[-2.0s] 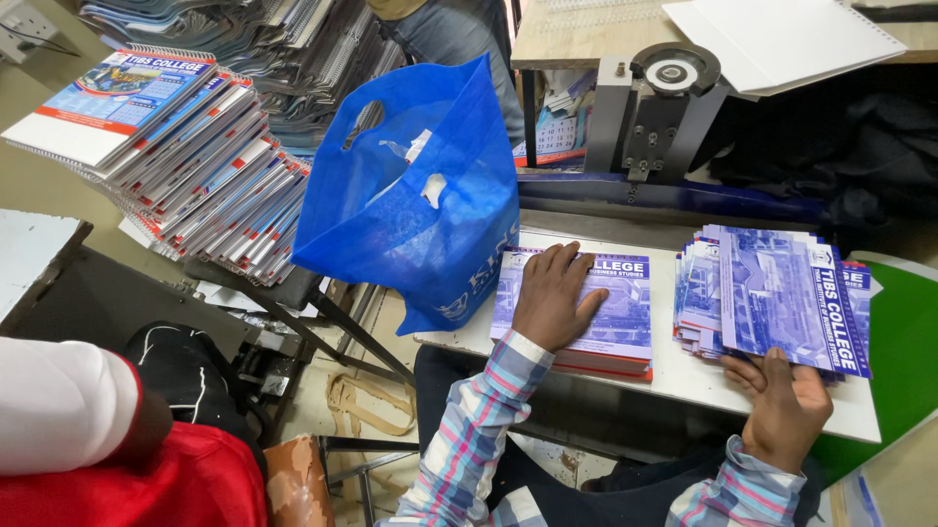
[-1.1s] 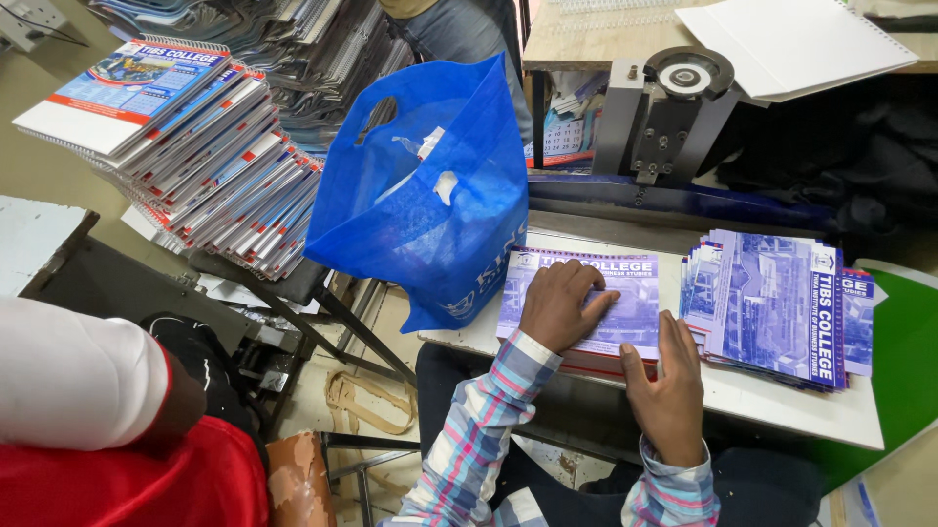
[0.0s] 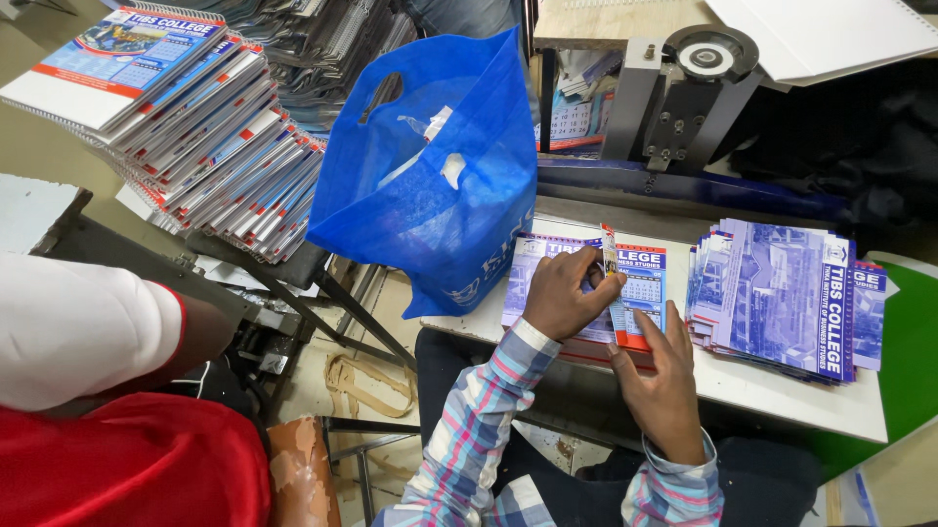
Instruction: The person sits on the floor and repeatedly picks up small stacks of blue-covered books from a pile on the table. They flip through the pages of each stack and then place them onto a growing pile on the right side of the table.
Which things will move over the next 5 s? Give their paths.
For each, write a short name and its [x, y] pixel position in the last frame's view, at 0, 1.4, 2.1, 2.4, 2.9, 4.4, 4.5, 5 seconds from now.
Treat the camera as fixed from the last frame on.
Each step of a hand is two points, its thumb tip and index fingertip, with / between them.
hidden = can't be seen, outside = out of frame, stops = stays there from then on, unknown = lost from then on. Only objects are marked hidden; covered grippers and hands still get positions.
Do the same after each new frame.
left hand: [621, 278]/[599, 275] [626, 275]/[605, 274] [619, 272]/[601, 269] [610, 268]/[606, 260] [588, 266]/[601, 270] [600, 272]/[594, 254] [598, 272]/[593, 224] [592, 268]/[595, 264]
right hand: [613, 347]/[637, 309] [599, 356]/[622, 301] [607, 353]/[628, 300] [611, 351]/[631, 302] [595, 362]/[611, 312] [589, 356]/[607, 310] [589, 357]/[608, 310] [625, 350]/[643, 309]

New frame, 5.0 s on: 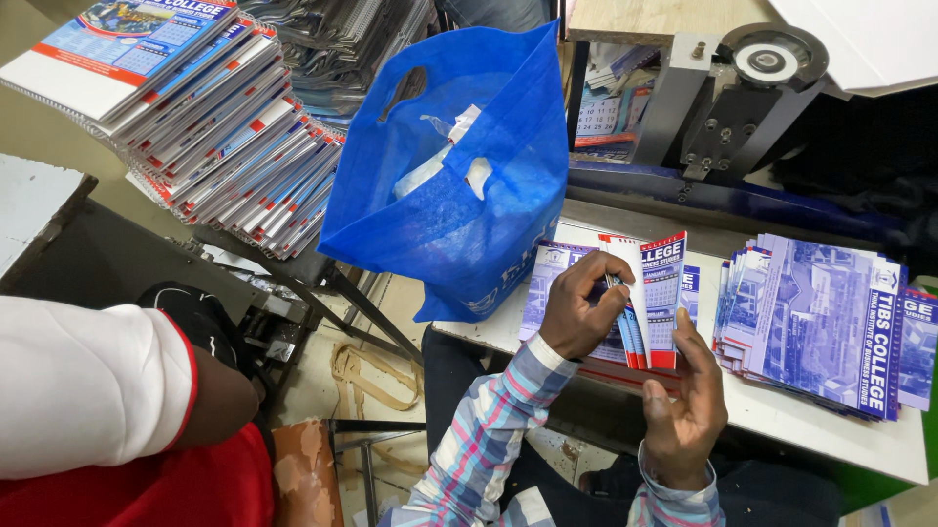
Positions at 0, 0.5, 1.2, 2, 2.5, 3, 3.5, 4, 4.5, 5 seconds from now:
left hand: [623, 287]/[625, 282] [647, 296]/[626, 286] [653, 294]/[662, 253] [657, 296]/[657, 243] [657, 297]/[657, 245] [625, 289]/[648, 283] [640, 284]/[641, 286] [660, 317]/[627, 226] [622, 368]/[639, 322] [572, 306]/[591, 285]
right hand: [656, 381]/[678, 337] [636, 384]/[654, 339] [655, 360]/[670, 334] [653, 369]/[657, 333] [660, 369]/[661, 336] [670, 366]/[687, 332] [658, 360]/[701, 322] [655, 371]/[643, 384] [643, 357]/[645, 355] [641, 358]/[640, 357]

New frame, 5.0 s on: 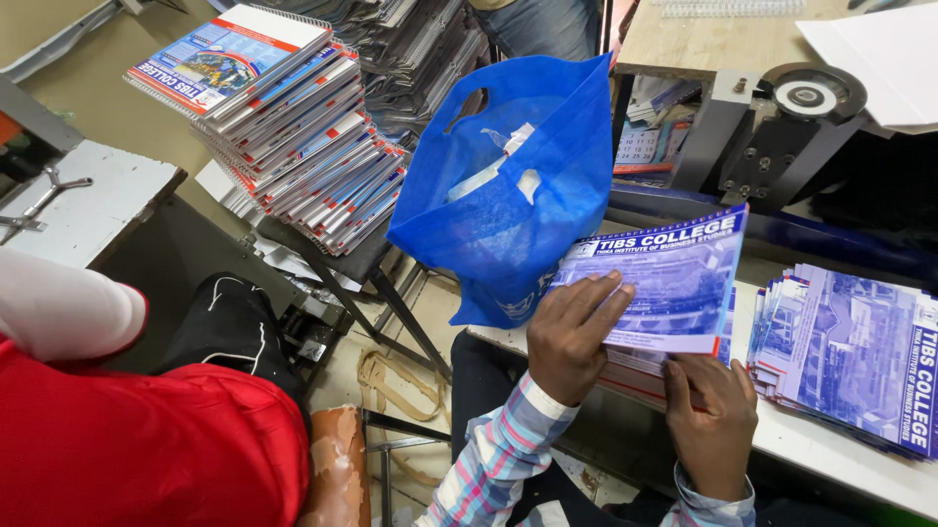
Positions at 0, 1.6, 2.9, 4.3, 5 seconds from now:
purple TIBS College calendar booklet: [645, 285] [879, 360] [865, 352] stops
purple TIBS College calendar booklet: hidden [648, 326] [631, 318] stops
left hand: [607, 307]/[626, 286] [659, 323]/[658, 297] [656, 320]/[657, 306] [659, 314]/[654, 313] [655, 314]/[642, 261]
right hand: [670, 366]/[669, 366] [929, 399]/outside [672, 377]/[685, 346] [648, 376]/[674, 336] [646, 378]/[696, 335]

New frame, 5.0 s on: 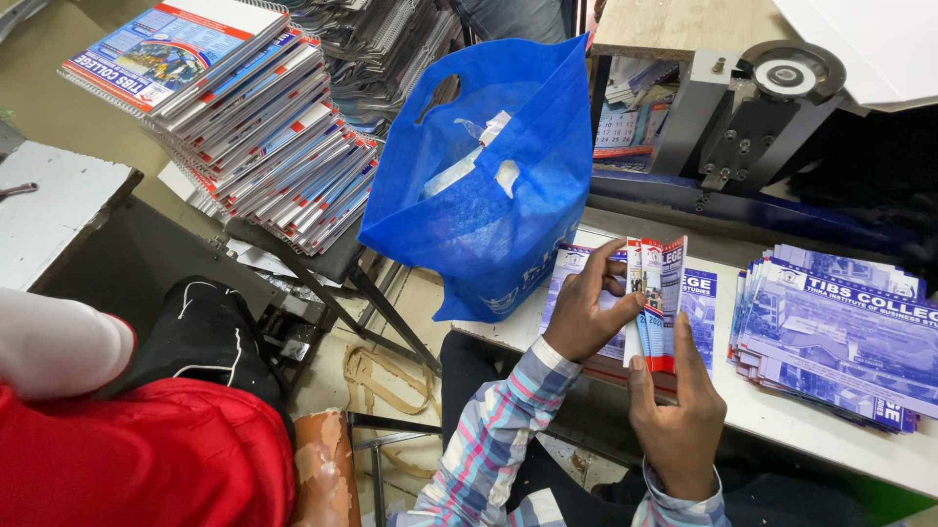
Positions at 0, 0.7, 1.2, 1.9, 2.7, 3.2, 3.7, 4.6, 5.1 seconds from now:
purple TIBS College calendar booklet: [619, 303] [617, 305] [624, 304] [616, 302] [639, 296] [659, 322] [894, 333] [862, 331] [862, 331]
left hand: [643, 298]/[628, 244] [652, 304]/[639, 291] [639, 298]/[635, 295] [637, 297]/[634, 293] [637, 335]/[666, 303] [648, 344]/[669, 339] [653, 314]/[651, 285] [658, 328]/[649, 303] [657, 331]/[647, 307]
right hand: [635, 362]/[683, 317] [613, 368]/[656, 318] [641, 365]/[701, 320] [663, 367]/[659, 352] [683, 364]/[672, 348] [767, 367]/[753, 348] outside outside/[903, 431] unknown

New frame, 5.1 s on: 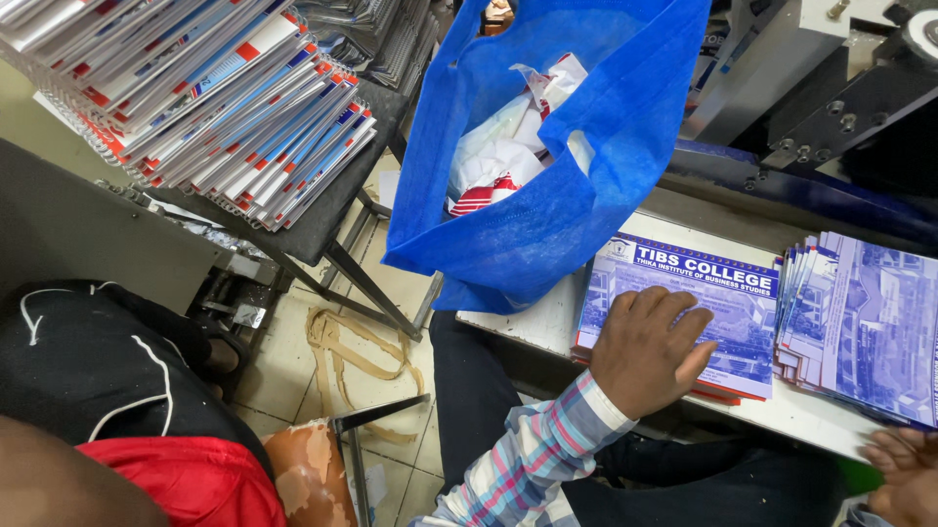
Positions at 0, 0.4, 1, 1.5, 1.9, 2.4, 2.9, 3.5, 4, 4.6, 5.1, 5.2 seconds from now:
left hand: [712, 347]/[704, 319] [712, 347]/[704, 319] [717, 346]/[709, 317] [662, 326]/[655, 307] [650, 350]/[585, 286] [745, 317]/[742, 298] [820, 343]/[744, 265] [746, 321]/[726, 254] [741, 317]/[716, 251] [738, 316]/[718, 253] stops

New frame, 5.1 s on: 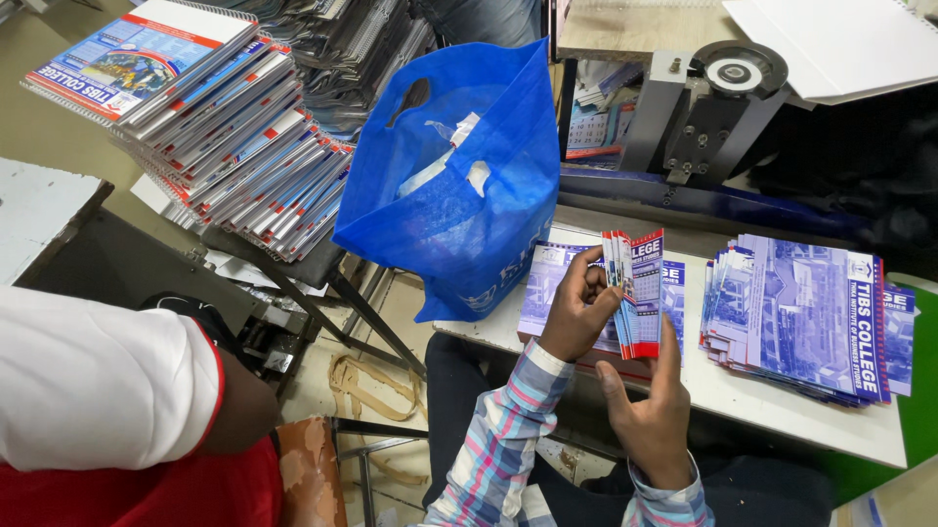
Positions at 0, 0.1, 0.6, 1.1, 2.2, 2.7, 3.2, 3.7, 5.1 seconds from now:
purple TIBS College calendar booklet: [594, 296] [594, 296] [602, 292] [589, 266] [610, 301] [616, 297] [601, 299] [603, 300] [618, 296]
left hand: [619, 291]/[613, 248] [619, 291]/[613, 248] [644, 344]/[656, 287] [611, 296]/[617, 268] [642, 290]/[638, 292] [648, 291]/[638, 300] [650, 293]/[634, 305] [652, 298]/[638, 306] [593, 328]/[624, 301]
right hand: [601, 368]/[665, 316] [607, 367]/[668, 315] [633, 363]/[670, 311] [630, 358]/[663, 311] [673, 341]/[703, 310] [653, 342]/[650, 350] [641, 359]/[653, 307] [627, 358]/[666, 309] [654, 381]/[642, 353]

